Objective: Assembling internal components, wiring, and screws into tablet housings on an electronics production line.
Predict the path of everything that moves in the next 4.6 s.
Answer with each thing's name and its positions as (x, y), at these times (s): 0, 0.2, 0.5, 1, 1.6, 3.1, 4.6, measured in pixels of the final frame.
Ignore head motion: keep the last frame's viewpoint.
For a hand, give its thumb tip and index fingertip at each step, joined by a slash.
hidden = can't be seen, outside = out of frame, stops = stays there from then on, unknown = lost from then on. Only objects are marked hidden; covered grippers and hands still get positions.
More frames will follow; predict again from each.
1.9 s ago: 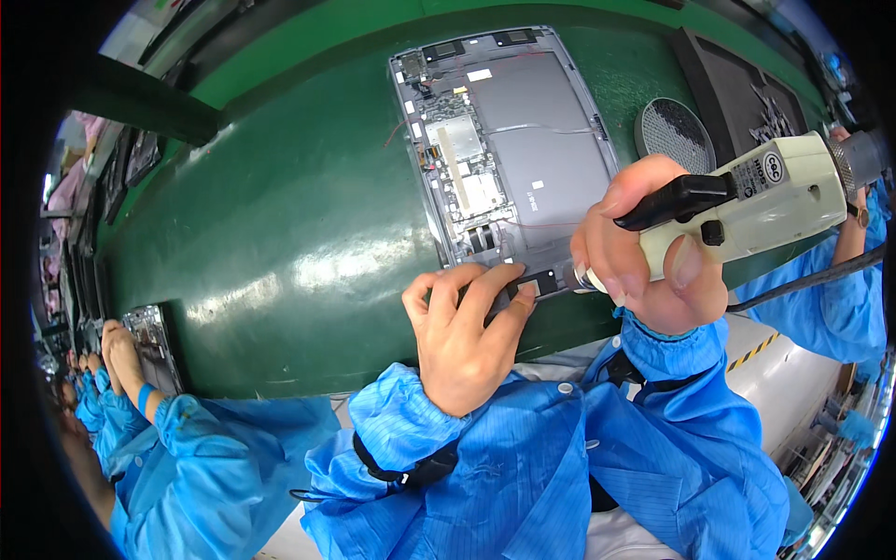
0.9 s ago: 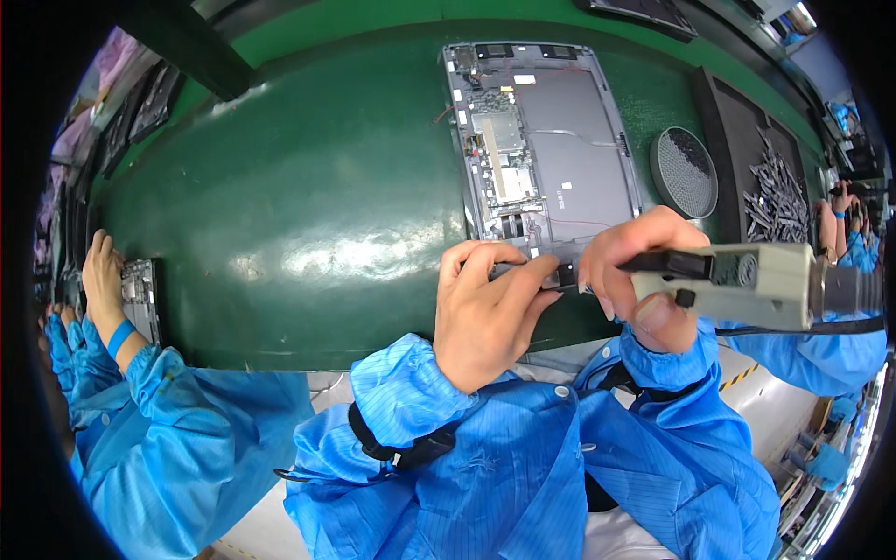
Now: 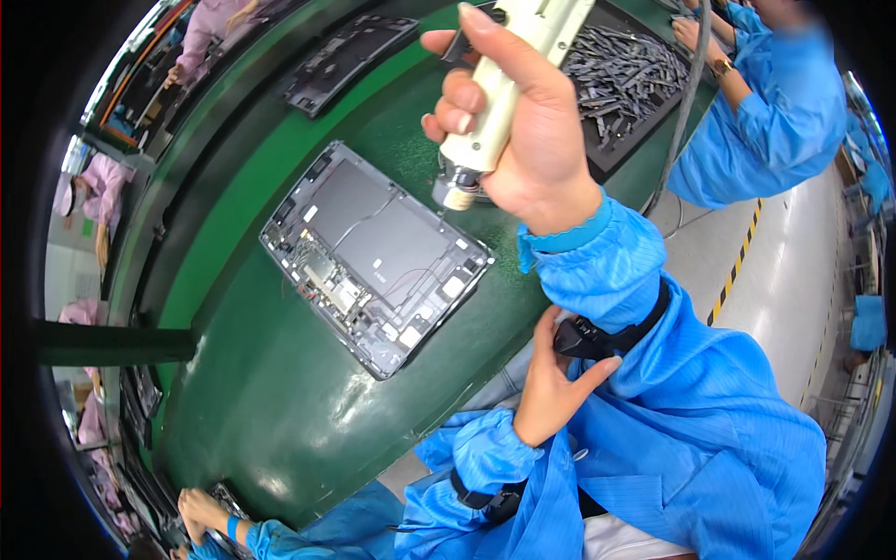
cream electric screwdriver: (515, 70) (544, 71) (525, 90) (509, 92) (534, 88) (502, 154) (536, 106)
left hand: (609, 358)/(565, 303) (623, 355)/(589, 328) (627, 361)/(592, 333) (354, 332)/(349, 334) (387, 339)/(342, 308) (384, 327)/(328, 296) (244, 205)/(238, 234)
right hand: (480, 19)/(433, 49) (470, 68)/(455, 75) (469, 100)/(470, 95) (458, 114)/(459, 109) (517, 81)/(484, 86) (482, 150)/(451, 134) (464, 295)/(467, 284)

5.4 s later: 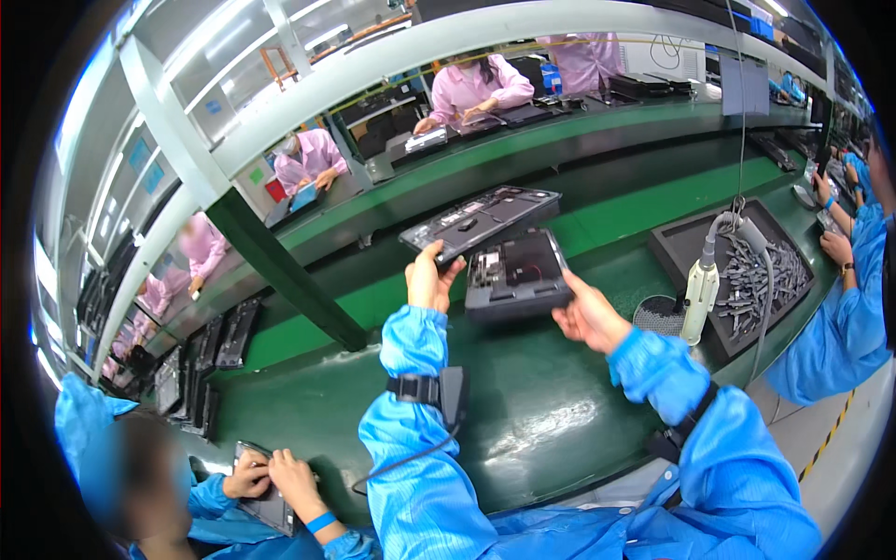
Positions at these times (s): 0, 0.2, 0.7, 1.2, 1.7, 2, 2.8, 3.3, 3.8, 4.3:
gray open tablet housing: (515, 273) (496, 272) (441, 271) stops
gray open tablet housing: (480, 221) (468, 246) (548, 348) (540, 354) stops
small black wired speaker module: (466, 224) (466, 224) (466, 224) (553, 332) (549, 302) (562, 343) (542, 362) (556, 365) (555, 361) (544, 373)
left hand: (434, 242)/(441, 246) (439, 278)/(444, 277) (609, 432)/(612, 427) (502, 385)/(496, 397) (487, 397)/(492, 416) (488, 402)/(494, 417) (533, 401)/(529, 409) (538, 407)/(538, 395) (525, 393)/(521, 399) (544, 409)/(539, 410)
right hand: (565, 270)/(551, 296) (537, 246)/(524, 263) (583, 338)/(573, 311) (570, 374)/(566, 355) (576, 368)/(572, 353) (575, 406)/(571, 396) (572, 410)/(568, 406) (568, 387)/(566, 379) (571, 413)/(566, 407) (569, 413)/(565, 411)

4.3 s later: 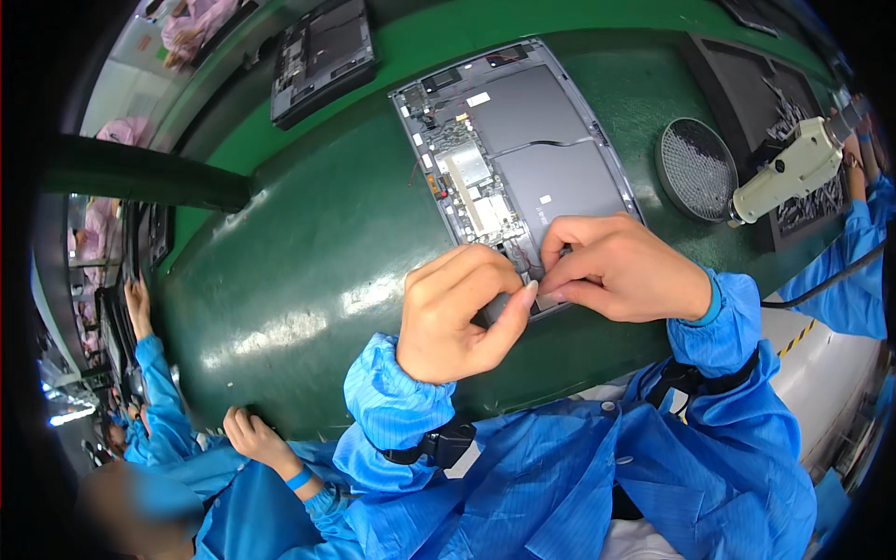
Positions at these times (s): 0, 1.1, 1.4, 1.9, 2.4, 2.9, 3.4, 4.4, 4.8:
cream electric screwdriver: (788, 171) (783, 145) (766, 147) (762, 145) (793, 176) (681, 222) (658, 249) (754, 156) (778, 168)
small black wired speaker module: (538, 291) hidden hidden hidden hidden (545, 279) hidden hidden (516, 290)
left hand: (520, 286)/(512, 289) (500, 308)/(512, 289) (500, 307)/(510, 287) (502, 306)/(510, 286) (523, 301)/(528, 285) (529, 299)/(529, 280) (522, 302)/(520, 282) (514, 305)/(519, 281) (473, 261)/(459, 224)
right hand: (561, 292)/(554, 286) (787, 124)/(734, 106) (770, 124)/(719, 106) (768, 122)/(714, 107) (836, 187)/(744, 115) (794, 256)/(601, 194) (618, 316)/(544, 241) (773, 136)/(704, 121) (815, 165)/(729, 112)

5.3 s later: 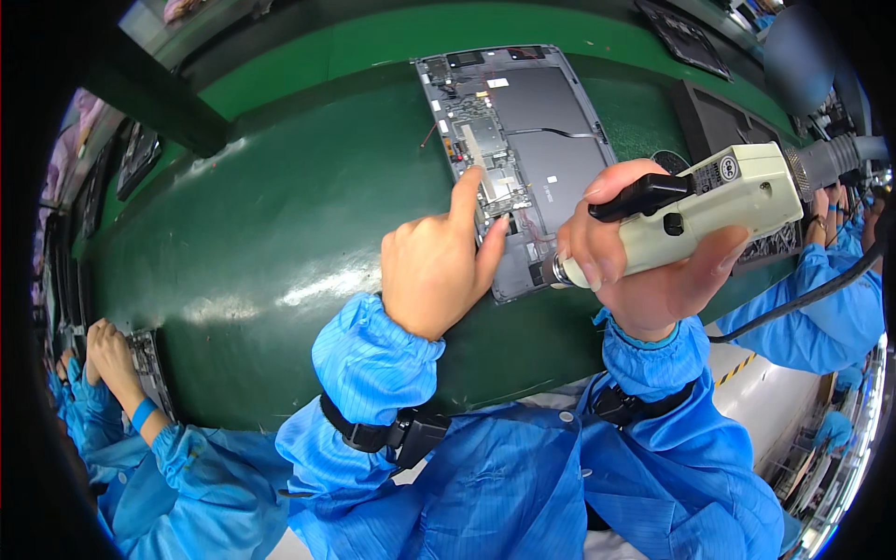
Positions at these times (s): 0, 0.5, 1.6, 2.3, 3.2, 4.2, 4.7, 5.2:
cream electric screwdriver: (693, 213) (690, 210) (747, 217) (725, 190) (731, 204) (741, 205) (758, 230) (764, 202)
gray open tablet housing: (521, 165) (521, 165) (521, 165) (521, 165) (503, 92) outside stops
left hand: (494, 223)/(474, 170) (499, 219)/(481, 167) (476, 221)/(459, 172) (432, 204)/(415, 153) (467, 193)/(425, 124) (401, 93)/(392, 69) (422, 99)/(418, 76) (455, 109)/(455, 101)
right hand: (759, 247)/(583, 187) (748, 252)/(581, 189) (735, 202)/(704, 185) (702, 242)/(714, 214) (600, 170)/(580, 142) (715, 226)/(714, 210) (742, 255)/(756, 235) (555, 132)/(563, 145)

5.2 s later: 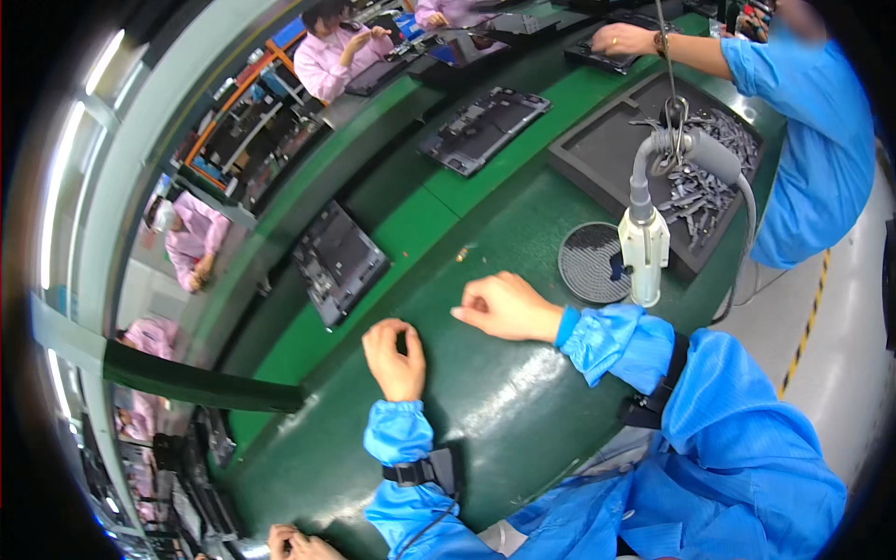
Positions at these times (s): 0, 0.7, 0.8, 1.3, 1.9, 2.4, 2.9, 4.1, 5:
gray open tablet housing: (484, 129) (482, 134) (493, 129) (469, 141) (477, 147) (449, 177) (470, 315) (483, 323) (483, 323)
small black wired speaker module: hidden hidden hidden hidden hidden hidden (469, 328) (507, 379) (512, 396)
left hand: (407, 333)/(403, 330) (464, 165)/(435, 183) (473, 160)/(442, 177) (456, 165)/(433, 183) (468, 170)/(431, 188) (413, 204)/(405, 216) (531, 372)/(541, 366) (498, 391)/(491, 376) (517, 408)/(499, 378)
right hand: (461, 319)/(476, 317) (470, 345)/(476, 336) (477, 343)/(480, 334) (479, 339)/(486, 330) (468, 346)/(471, 339) (467, 308)/(465, 304) (492, 281)/(474, 255) (510, 374)/(508, 367) (518, 328)/(521, 323)

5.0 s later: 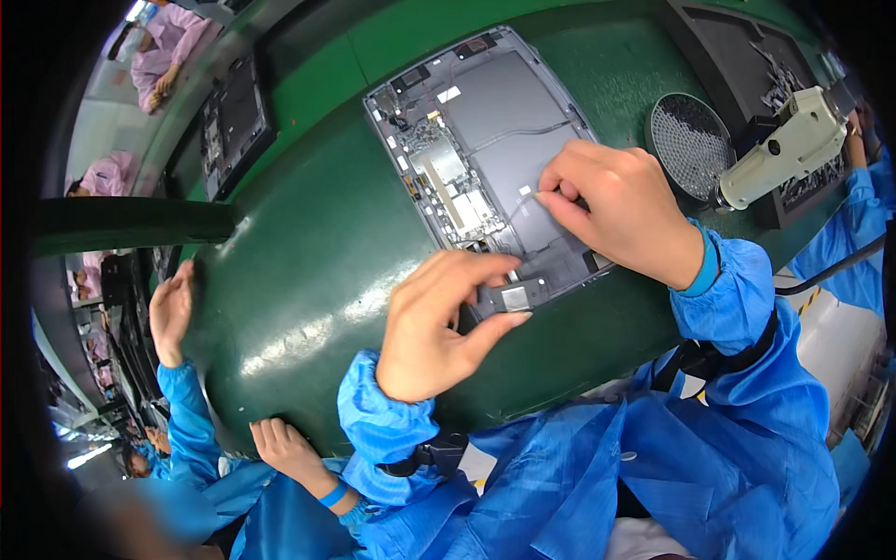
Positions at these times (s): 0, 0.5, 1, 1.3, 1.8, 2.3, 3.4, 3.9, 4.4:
cream electric screwdriver: (781, 150) (781, 150) (781, 150) (781, 150) (762, 127) (788, 90) (786, 133) (680, 224) (666, 248)
small black wired speaker module: (512, 297) (530, 293) (523, 295) (537, 294) (537, 288) (544, 283) stops
left hand: (514, 317)/(505, 267) (499, 294)/(488, 271) (514, 309)/(510, 279) (523, 322)/(522, 292) (525, 310)/(521, 292) (510, 307)/(510, 292) (520, 304)/(518, 290) (530, 302)/(527, 283) (532, 301)/(525, 279)
right hand: (554, 197)/(563, 191) (556, 284)/(548, 273) (550, 279)/(546, 277) (566, 284)/(557, 279) (760, 111)/(778, 77) (769, 49)/(729, 58) (764, 108)/(711, 84) (674, 240)/(559, 199) (569, 321)/(552, 242)

